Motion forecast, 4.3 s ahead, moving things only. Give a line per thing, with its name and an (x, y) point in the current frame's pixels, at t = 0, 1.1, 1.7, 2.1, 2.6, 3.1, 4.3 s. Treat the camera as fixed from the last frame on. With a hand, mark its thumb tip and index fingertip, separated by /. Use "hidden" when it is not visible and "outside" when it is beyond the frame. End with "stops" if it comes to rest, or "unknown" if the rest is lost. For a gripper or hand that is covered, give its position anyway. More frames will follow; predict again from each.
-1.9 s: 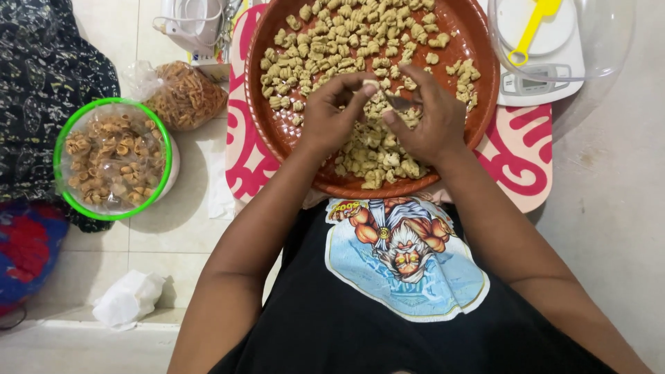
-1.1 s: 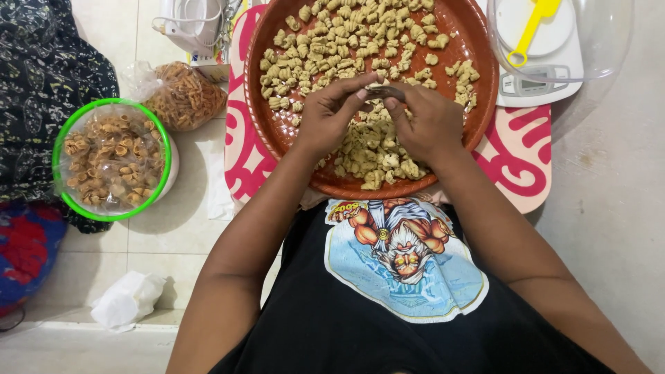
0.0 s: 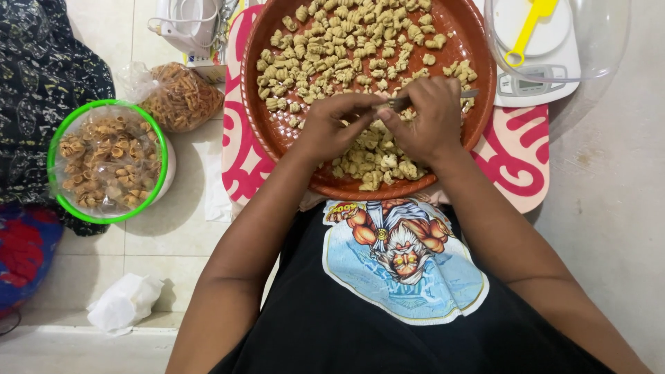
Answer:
metal fork: (407, 102) (404, 121) (403, 115) (401, 110) (398, 104) stops
left hand: (376, 110)/(380, 98) (371, 107)/(379, 108) (378, 110)/(379, 113) (375, 106)/(372, 125) (369, 102)/(368, 122) (372, 107)/(365, 118) (362, 95)/(364, 90)
right hand: (380, 113)/(401, 102) (381, 113)/(404, 129) (389, 108)/(401, 118) (391, 112)/(397, 119) (392, 111)/(392, 117) (389, 110)/(392, 109) (402, 98)/(407, 114)

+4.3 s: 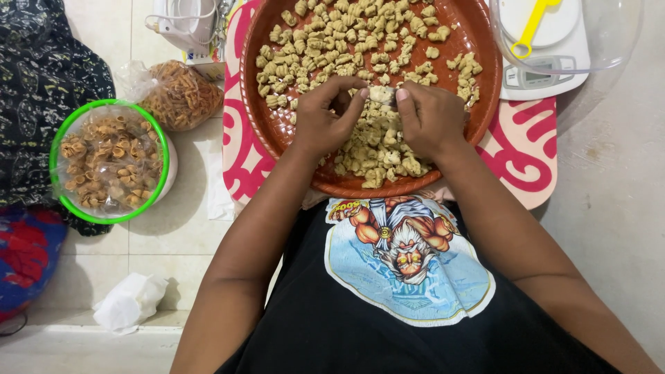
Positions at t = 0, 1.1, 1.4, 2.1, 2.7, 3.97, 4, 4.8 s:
metal fork: (397, 97) (394, 102) (398, 108) (397, 111) (397, 99) (394, 104) (392, 104) (402, 108)
small beige dough piece: (380, 95) (377, 100) (387, 107) (384, 110) (379, 95) (380, 104) (378, 104) (376, 109)
left hand: (360, 91)/(363, 86) (377, 108)/(379, 92) (380, 114)/(375, 114) (386, 113)/(382, 109) (372, 105)/(368, 87) (374, 109)/(376, 95) (374, 111)/(376, 97) (370, 117)/(376, 103)
right hand: (401, 93)/(408, 109) (402, 94)/(404, 109) (407, 94)/(405, 121) (406, 88)/(413, 122) (407, 86)/(405, 115) (395, 98)/(407, 121) (392, 100)/(408, 120) (385, 107)/(399, 127)

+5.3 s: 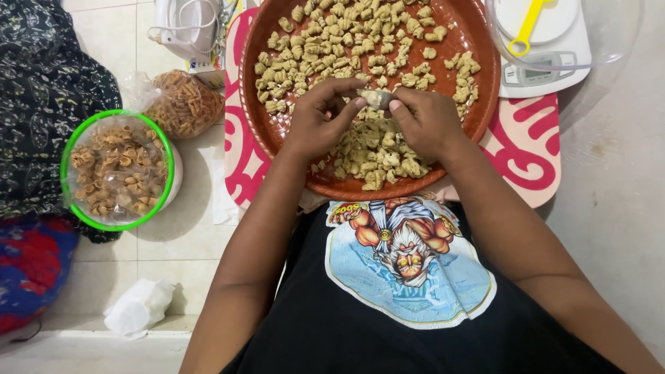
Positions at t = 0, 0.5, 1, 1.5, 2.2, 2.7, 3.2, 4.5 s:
metal fork: (390, 101) (389, 107) (393, 114) (397, 103) (398, 108) stops
small beige dough piece: (369, 98) (368, 106) (375, 114) (368, 102) (372, 105) (371, 104) (370, 110) (370, 110)
left hand: (359, 101)/(361, 83) (371, 112)/(368, 106) (375, 122)/(369, 118) (365, 106)/(370, 88) (362, 105)/(363, 96) (362, 103)/(365, 96) (369, 112)/(377, 116) (370, 114)/(371, 115)
right hand: (395, 105)/(393, 113) (396, 110)/(393, 116) (402, 112)/(400, 121) (376, 108)/(404, 119) (378, 107)/(407, 127) (380, 105)/(408, 128) (376, 116)/(414, 134) (379, 109)/(404, 127)

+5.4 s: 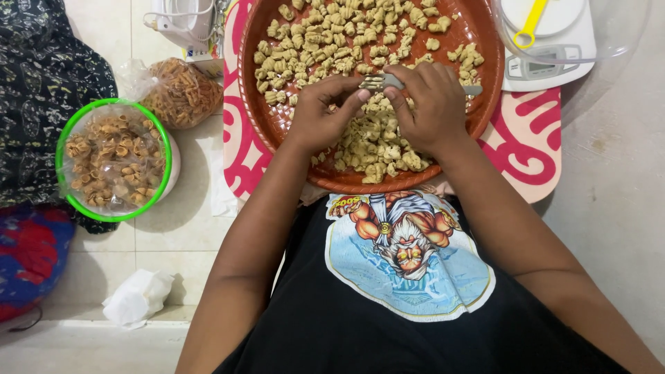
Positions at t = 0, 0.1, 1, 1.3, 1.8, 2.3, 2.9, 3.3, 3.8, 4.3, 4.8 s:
left hand: (365, 98)/(366, 87) (358, 90)/(368, 85) (357, 90)/(362, 96) (358, 93)/(362, 95) (352, 86)/(355, 93) (341, 69)/(362, 84) (344, 70)/(364, 89) (341, 63)/(378, 76) (339, 67)/(372, 86) (347, 72)/(367, 87) (343, 68)/(357, 96)
right hand: (388, 87)/(391, 67) (388, 87)/(391, 68) (390, 83)/(391, 80) (388, 85)/(389, 82) (391, 86)/(391, 79) (392, 85)/(391, 80) (388, 87)/(388, 83) (392, 93)/(389, 69) (387, 93)/(387, 83) (383, 96)/(383, 91) (383, 98)/(383, 94)

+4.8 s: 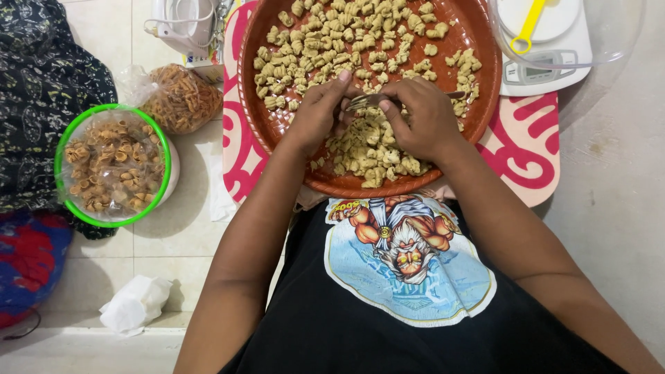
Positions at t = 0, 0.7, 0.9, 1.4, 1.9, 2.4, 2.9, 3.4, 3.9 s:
metal fork: (395, 99) (395, 97) (395, 96) (394, 97) (397, 96) (397, 96) (405, 84) (399, 101) (407, 104)
left hand: (343, 73)/(357, 100) (351, 79)/(362, 98) (351, 83)/(358, 101) (351, 87)/(359, 97) (352, 89)/(359, 92) (356, 90)/(364, 86) (363, 92)/(363, 96) (362, 88)/(365, 84) (369, 105)/(374, 92)
right hand: (383, 103)/(383, 99) (386, 100)/(384, 95) (386, 100)/(384, 95) (387, 100)/(387, 97) (388, 100)/(387, 96) (388, 100)/(388, 96) (400, 87)/(394, 85) (374, 114)/(378, 90) (390, 102)/(384, 87)

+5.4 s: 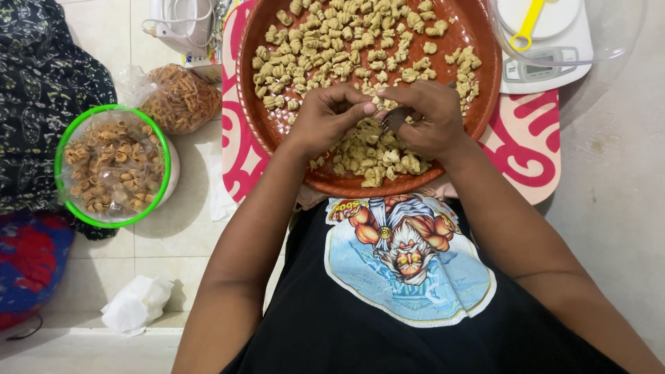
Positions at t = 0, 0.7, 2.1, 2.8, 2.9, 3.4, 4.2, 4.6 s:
metal fork: (407, 111) (405, 117) (416, 107) (429, 65) (428, 64) (445, 57) stops
small beige dough piece: (379, 102) (376, 103) (316, 93) hidden hidden hidden hidden hidden
left hand: (370, 109)/(371, 104) (369, 108)/(371, 108) (310, 96)/(304, 88) (330, 112)/(327, 106) (340, 110)/(337, 104) (377, 91)/(388, 76) (389, 89)/(387, 81) (408, 98)/(399, 97)
right hand: (378, 113)/(381, 89) (374, 113)/(372, 96) (397, 94)/(390, 87) (422, 73)/(425, 52) (428, 73)/(419, 53) (450, 67)/(445, 45) stops

